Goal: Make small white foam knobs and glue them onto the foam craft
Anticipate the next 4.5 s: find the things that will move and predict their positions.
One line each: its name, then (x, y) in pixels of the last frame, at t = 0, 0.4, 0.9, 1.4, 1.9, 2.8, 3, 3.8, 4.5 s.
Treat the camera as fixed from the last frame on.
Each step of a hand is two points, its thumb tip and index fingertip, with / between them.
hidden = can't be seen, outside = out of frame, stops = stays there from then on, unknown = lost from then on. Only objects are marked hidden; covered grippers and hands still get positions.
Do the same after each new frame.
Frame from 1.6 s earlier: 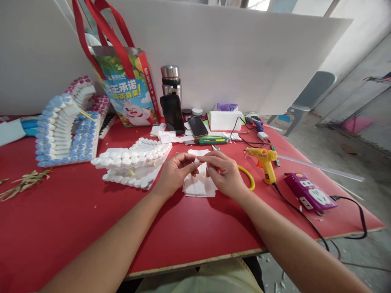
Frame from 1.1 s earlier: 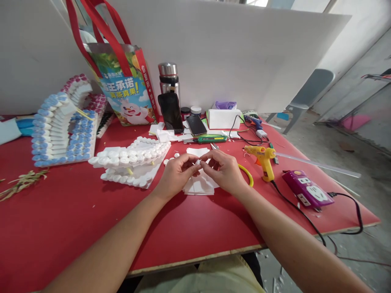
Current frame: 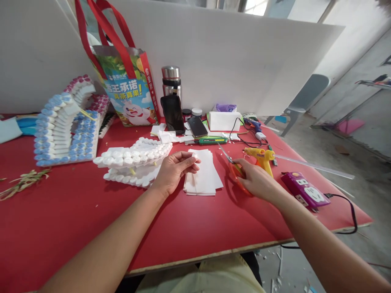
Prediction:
small white foam knob: (195, 156) (199, 158) (200, 160) stops
scissors with red and yellow handles: (236, 168) (233, 180) (232, 180) (232, 181) (235, 178) (226, 179) (225, 179) (226, 182) (238, 169)
left hand: (198, 157)/(196, 158) (202, 162)/(199, 158) (204, 165)/(203, 160) (204, 164)/(203, 161) (203, 165)/(204, 157) (202, 163)/(201, 158) (204, 164)/(201, 159) (205, 165)/(202, 161) (200, 163)/(201, 154)
right hand: (235, 176)/(233, 166) (222, 190)/(227, 175) (228, 187)/(226, 175) (228, 185)/(228, 179) (222, 189)/(230, 175) (213, 191)/(221, 174) (212, 189)/(220, 174) (215, 185)/(222, 180) (232, 171)/(239, 170)

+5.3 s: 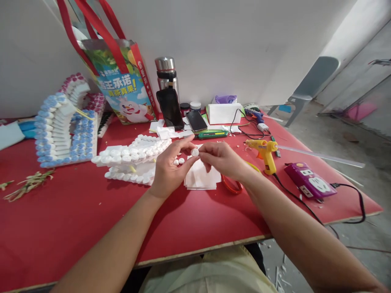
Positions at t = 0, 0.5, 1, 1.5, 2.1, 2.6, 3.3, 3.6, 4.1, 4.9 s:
small white foam knob: (195, 152) (177, 141) (183, 160) (183, 160) hidden hidden hidden hidden hidden hidden
left hand: (200, 156)/(195, 136) (184, 144)/(178, 125) (178, 170)/(183, 161) (179, 168)/(184, 159) (208, 156)/(215, 153) (199, 159)/(208, 151) (188, 151)/(193, 144) (189, 152)/(194, 145) stops
right hand: (201, 153)/(198, 155) (232, 134)/(229, 129) (223, 140)/(217, 139) (200, 172)/(202, 162) (207, 166)/(208, 167) (203, 187)/(200, 169) (207, 171)/(206, 171) (203, 192)/(201, 173) (203, 189)/(201, 180) (202, 184)/(201, 177)

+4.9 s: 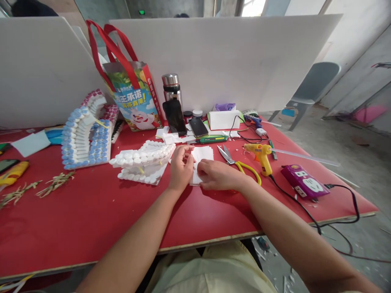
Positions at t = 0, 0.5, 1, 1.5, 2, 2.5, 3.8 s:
thin white foam sheet: (199, 162) (201, 166) (228, 138) (209, 149) (208, 165) (208, 163) (211, 167)
left hand: (192, 156)/(194, 151) (192, 156)/(194, 151) (192, 149)/(189, 144) (197, 152)/(194, 145) (198, 157)/(198, 155) (196, 154)/(196, 154) (195, 150)/(202, 155)
right hand: (203, 184)/(202, 178) (202, 177)/(204, 180) (239, 130)/(238, 134) (228, 134)/(227, 140) (205, 162)/(206, 161) (209, 153)/(203, 146) (212, 154)/(207, 153)

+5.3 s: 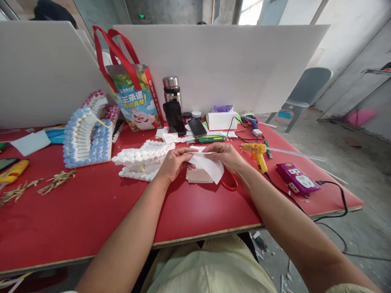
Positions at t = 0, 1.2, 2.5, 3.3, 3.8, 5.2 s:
thin white foam sheet: (207, 164) (209, 167) (205, 162) (202, 161) (210, 171) (202, 158)
left hand: (195, 155)/(198, 152) (200, 159)/(201, 155) (191, 155)/(191, 153) (189, 154)/(189, 152) (197, 159)/(199, 157) (188, 151)/(188, 149)

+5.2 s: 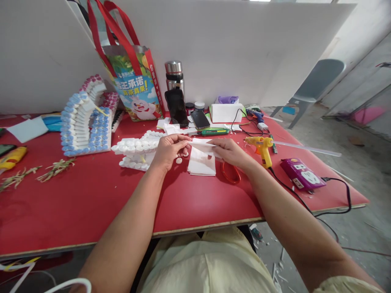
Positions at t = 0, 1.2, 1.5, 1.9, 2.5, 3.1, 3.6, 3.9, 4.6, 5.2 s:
thin white foam sheet: (205, 150) (222, 169) (226, 171) (227, 170) (225, 170) (226, 172) (225, 172) (202, 154) (205, 153) (221, 169)
left hand: (191, 142)/(191, 140) (202, 153)/(203, 150) (204, 152)/(203, 154) (203, 150)/(204, 153) (205, 150)/(208, 149) (205, 154)/(201, 161) (203, 149)/(201, 158) (201, 152)/(200, 157) (204, 150)/(202, 154) (201, 152)/(202, 157)
right hand: (214, 152)/(205, 151) (200, 153)/(206, 159) (202, 155)/(207, 159) (205, 151)/(207, 155) (210, 150)/(213, 154) (209, 154)/(214, 160) (208, 151)/(208, 154) (206, 152)/(204, 155) (206, 149)/(208, 150) (205, 150)/(208, 152)

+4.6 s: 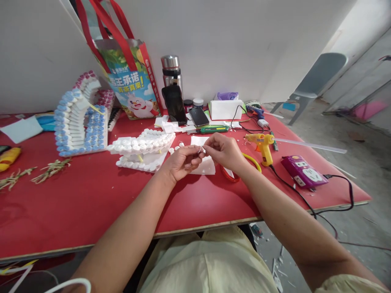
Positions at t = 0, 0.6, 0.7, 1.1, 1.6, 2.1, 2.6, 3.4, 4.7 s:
thin white foam sheet: (203, 152) (220, 167) (220, 168) (218, 167) (217, 165) (217, 167) (219, 167) (217, 163) (221, 167)
left hand: (202, 149)/(200, 152) (199, 151)/(201, 156) (200, 151)/(201, 156) (200, 148)/(200, 154) (198, 150)/(200, 155) (203, 148)/(205, 151) (204, 147)/(208, 146) stops

